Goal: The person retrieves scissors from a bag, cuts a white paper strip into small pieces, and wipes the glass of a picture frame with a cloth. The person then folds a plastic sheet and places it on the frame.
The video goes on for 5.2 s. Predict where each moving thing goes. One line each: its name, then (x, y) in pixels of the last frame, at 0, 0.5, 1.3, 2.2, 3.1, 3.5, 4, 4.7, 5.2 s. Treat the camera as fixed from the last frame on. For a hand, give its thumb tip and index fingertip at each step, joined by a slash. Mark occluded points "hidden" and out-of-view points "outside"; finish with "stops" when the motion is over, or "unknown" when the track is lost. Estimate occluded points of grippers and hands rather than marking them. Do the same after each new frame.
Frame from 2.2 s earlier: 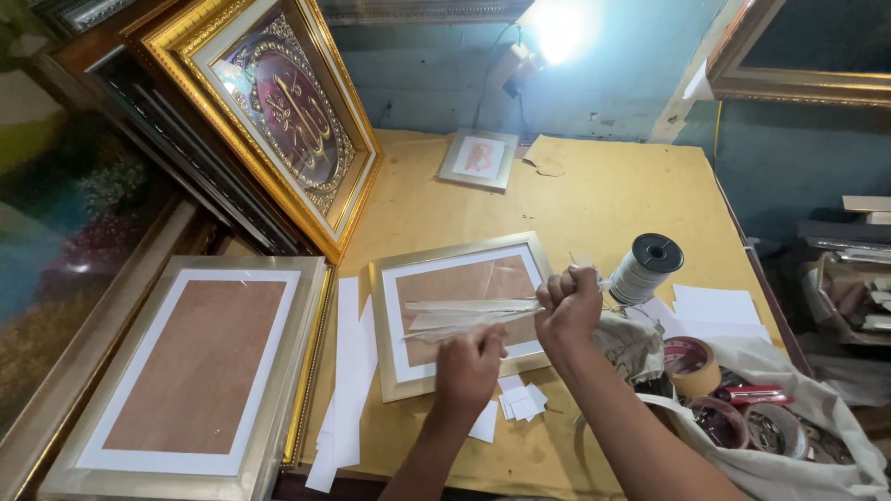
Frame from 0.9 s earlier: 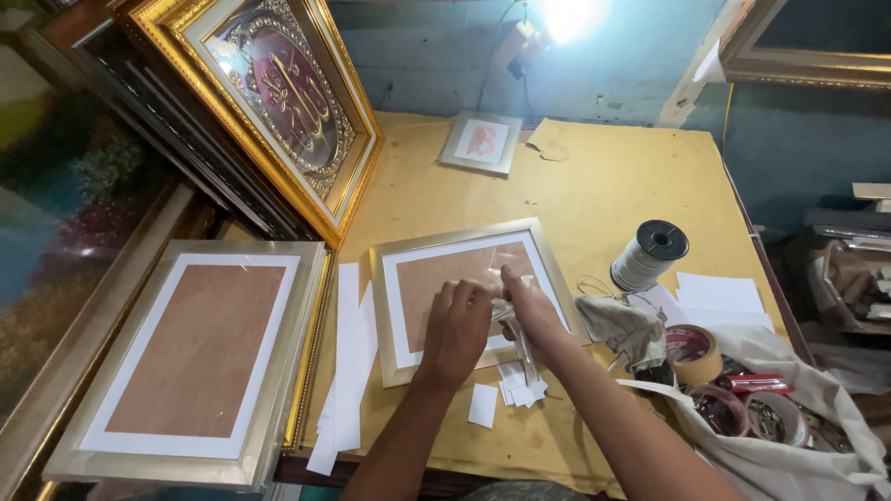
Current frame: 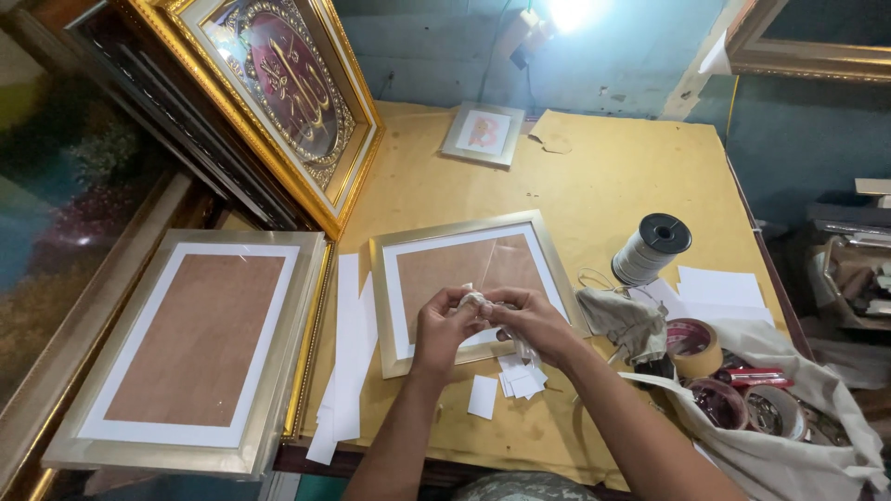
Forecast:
clear plastic sheet: (482, 306) (491, 296) (504, 272) (508, 292) (506, 293) (515, 301) (509, 298) (503, 288) (497, 284)
left hand: (480, 301)/(475, 294) (482, 301)/(479, 281) (455, 287)/(447, 283) (484, 291)/(487, 293) (495, 304)/(504, 285) (513, 299)/(511, 296) (502, 297)/(498, 289) (499, 292)/(488, 272) (498, 301)/(492, 268)
right hand: (480, 312)/(476, 301) (504, 301)/(490, 276) (540, 269)/(548, 257) (533, 276)/(519, 277) (513, 280)/(502, 294) (505, 278)/(511, 287) (503, 270)/(498, 287) (500, 296)/(511, 276) (510, 289)/(528, 282)

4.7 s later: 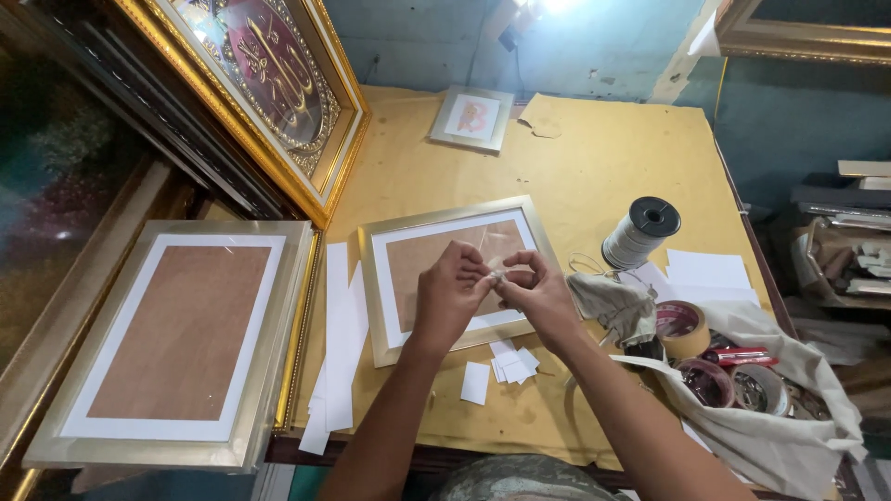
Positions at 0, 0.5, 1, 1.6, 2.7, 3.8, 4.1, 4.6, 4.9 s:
clear plastic sheet: (496, 276) (490, 272) (488, 271) (488, 269) (469, 266) hidden hidden hidden hidden
grey wiping cloth: (614, 302) (614, 302) (614, 302) (614, 302) (614, 302) (614, 302) (589, 285) (539, 282) (529, 289)
left hand: (493, 280)/(481, 260) (491, 290)/(485, 256) (480, 281)/(469, 256) (486, 274)/(465, 254) (485, 270)/(467, 263) (515, 309)/(509, 239) (463, 281)/(458, 268) (384, 308)/(359, 306) (394, 299)/(365, 305)
right hand: (493, 284)/(504, 264) (503, 277)/(521, 269) (490, 279)/(509, 265) (493, 279)/(490, 266) (496, 271)/(498, 275) (514, 272)/(512, 270) (572, 283)/(579, 267) (546, 279)/(548, 258) (524, 310)/(518, 294)

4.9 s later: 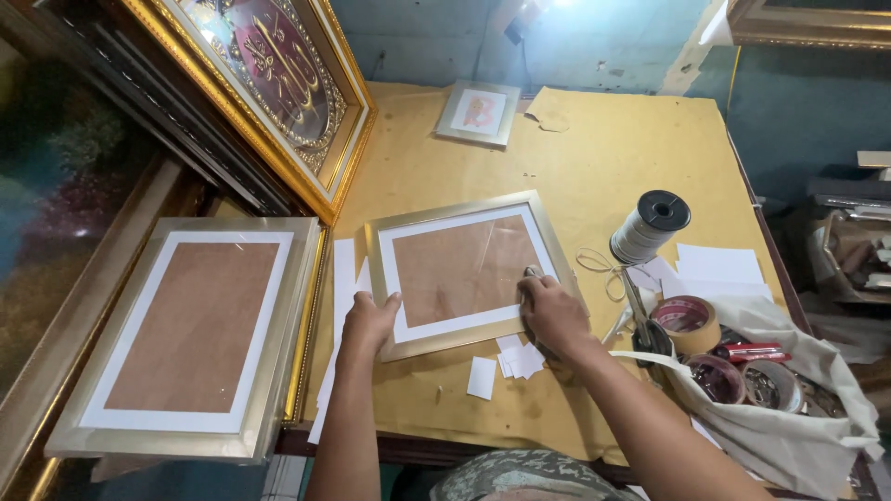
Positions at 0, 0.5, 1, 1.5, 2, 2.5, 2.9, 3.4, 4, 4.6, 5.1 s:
grey wiping cloth: (532, 283) (532, 286) (501, 287) (555, 282) (430, 287) (500, 273) (403, 242) (415, 279) (519, 229) (407, 202) (457, 264)
silver picture frame with white mat: (465, 271) (466, 267) (485, 248) (491, 240) (476, 253) (450, 261) stops
left hand: (398, 293)/(370, 300) (371, 276)/(363, 294) (397, 226)/(413, 230) (418, 205)/(418, 211) (364, 237)/(393, 227) (338, 234)/(365, 215) (338, 246)/(360, 221) (342, 247)/(360, 222) (338, 245)/(362, 216) (335, 235)/(372, 218) (334, 228)/(357, 214)
right hand: (528, 304)/(522, 288) (530, 298)/(532, 268) (518, 307)/(506, 278) (554, 339)/(549, 281) (417, 336)/(417, 284) (489, 290)/(502, 269) (402, 265)/(415, 234) (421, 314)/(425, 278) (514, 247)/(523, 225) (399, 229)/(410, 211) (449, 239)/(450, 229)

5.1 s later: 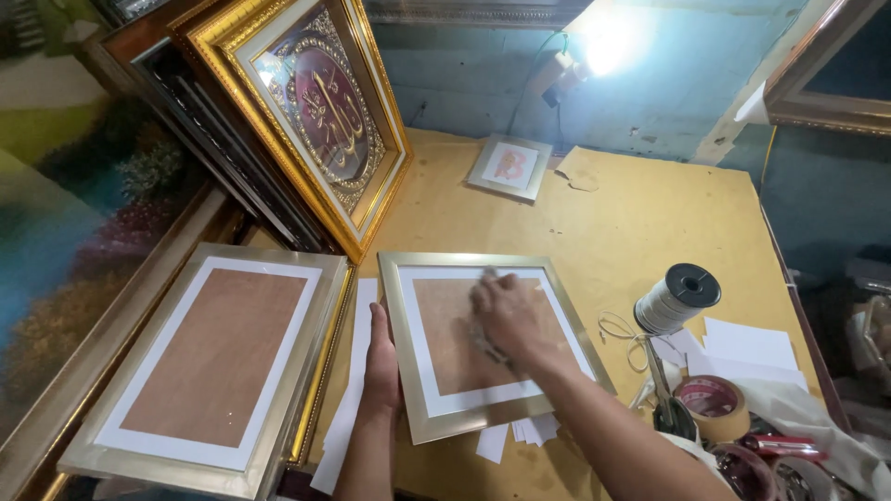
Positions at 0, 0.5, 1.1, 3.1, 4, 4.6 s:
grey wiping cloth: (484, 327) (547, 319) (463, 283) (510, 195) (611, 217) (561, 172)
silver picture frame with white mat: (489, 334) (483, 329) (517, 310) (530, 255) (472, 265) (527, 228)
left hand: (373, 287)/(394, 271) (394, 288)/(387, 271) (445, 305)/(411, 254) (444, 259)/(448, 251) (370, 210)/(389, 223) (442, 277)/(406, 249)
right hand: (476, 296)/(478, 285) (543, 301)/(544, 291) (447, 218)/(464, 177) (520, 102)/(516, 132) (672, 166)/(612, 181) (606, 112)/(612, 121)

